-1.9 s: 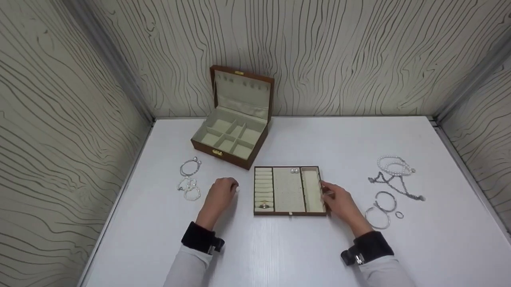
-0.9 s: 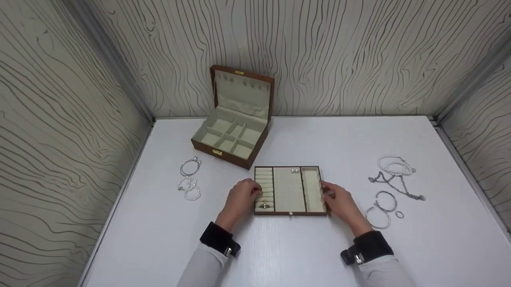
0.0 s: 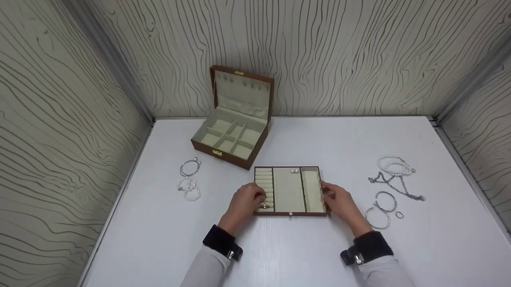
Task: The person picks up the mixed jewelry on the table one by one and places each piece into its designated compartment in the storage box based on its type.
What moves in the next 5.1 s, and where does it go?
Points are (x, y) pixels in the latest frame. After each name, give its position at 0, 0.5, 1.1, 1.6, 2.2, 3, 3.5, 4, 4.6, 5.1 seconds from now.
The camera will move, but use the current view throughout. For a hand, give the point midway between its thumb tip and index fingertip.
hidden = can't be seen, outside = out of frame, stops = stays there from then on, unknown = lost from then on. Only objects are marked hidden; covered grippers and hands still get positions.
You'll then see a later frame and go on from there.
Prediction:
left hand: (271, 204) (271, 204) (272, 203) (271, 203) (272, 204) (270, 204) (264, 195) stops
right hand: (329, 196) (329, 195) (329, 195) (328, 196) (328, 195) (329, 195) (328, 195) (328, 195) (331, 196) (383, 203)

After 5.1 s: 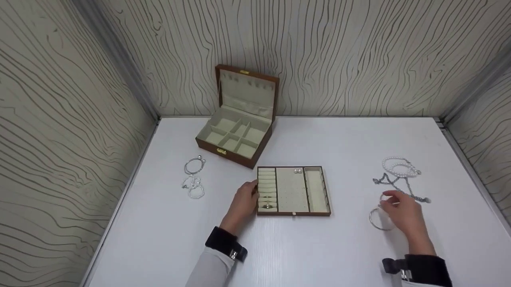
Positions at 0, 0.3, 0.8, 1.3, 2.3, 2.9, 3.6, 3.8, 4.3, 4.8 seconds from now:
dark silver ring: (404, 216) (404, 216) (404, 216) (404, 216) (392, 197) (337, 186) (283, 185) (278, 188) (269, 189) (265, 190)
right hand: (388, 205) (413, 217) (411, 223) (411, 224) (397, 202) (345, 193) (291, 192) (284, 193) (276, 195) (274, 197)

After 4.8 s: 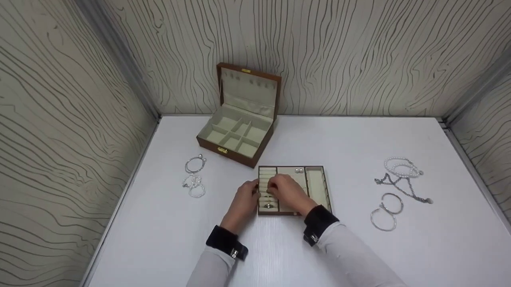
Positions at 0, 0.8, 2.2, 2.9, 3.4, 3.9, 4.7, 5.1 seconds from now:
dark silver ring: (267, 191) (266, 191) (315, 166) stops
brown jewelry tray: (294, 191) (294, 191) (294, 191) (294, 191) (295, 190) (311, 182) (338, 167) (339, 164)
left hand: (266, 193) (266, 193) (266, 194) (266, 210) (268, 213) (284, 201) (319, 191) (319, 188)
right hand: (275, 197) (273, 198) (280, 198) (339, 209) (336, 212) (353, 204) (379, 187) (380, 182)

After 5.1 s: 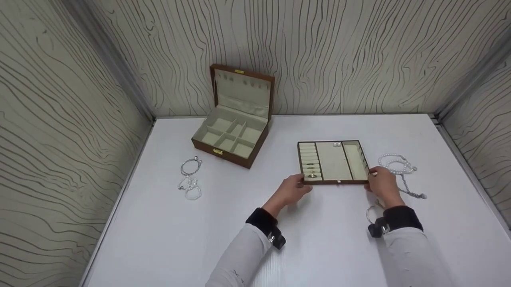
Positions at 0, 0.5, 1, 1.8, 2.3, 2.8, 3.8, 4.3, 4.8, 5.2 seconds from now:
brown lidded jewelry box: (235, 123) (235, 123) (235, 123) (235, 123) (237, 127) (245, 134) (257, 152) (264, 157) (268, 159) (268, 159)
left hand: (314, 187) (301, 187) (255, 176) (254, 170) (263, 173) (277, 183) (231, 176) (236, 188) stops
right hand: (375, 179) (376, 181) (365, 173) (305, 177) (283, 174) (283, 169) (299, 182) (310, 188) (314, 192) (314, 192)

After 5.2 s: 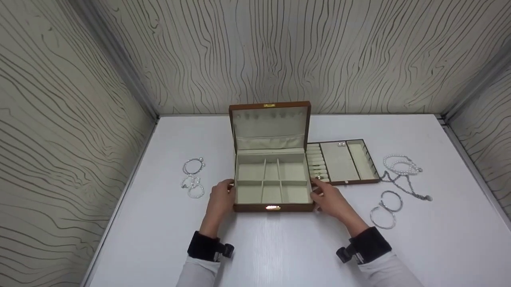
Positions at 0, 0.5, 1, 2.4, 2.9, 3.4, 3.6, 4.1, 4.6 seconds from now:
light silver bangle: (382, 217) (382, 217) (382, 217) (379, 212) (369, 197) (327, 178) (309, 175) (293, 169) (293, 171)
right hand: (318, 192) (327, 196) (378, 211) (383, 214) (371, 201) (332, 185) (311, 181) (293, 173) (293, 174)

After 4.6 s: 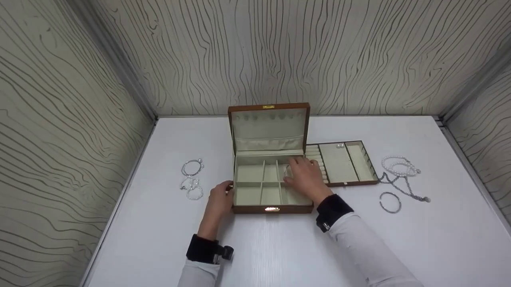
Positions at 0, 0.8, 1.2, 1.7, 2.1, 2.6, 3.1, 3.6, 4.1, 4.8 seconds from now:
dark silver bangle: (390, 203) (390, 203) (390, 203) (390, 203) (390, 203) (390, 203) (389, 200) (389, 201) (388, 196) (341, 179)
right hand: (292, 176) (295, 176) (294, 177) (303, 181) (345, 186) (387, 201) (391, 205) (391, 205) (389, 198) (342, 185)

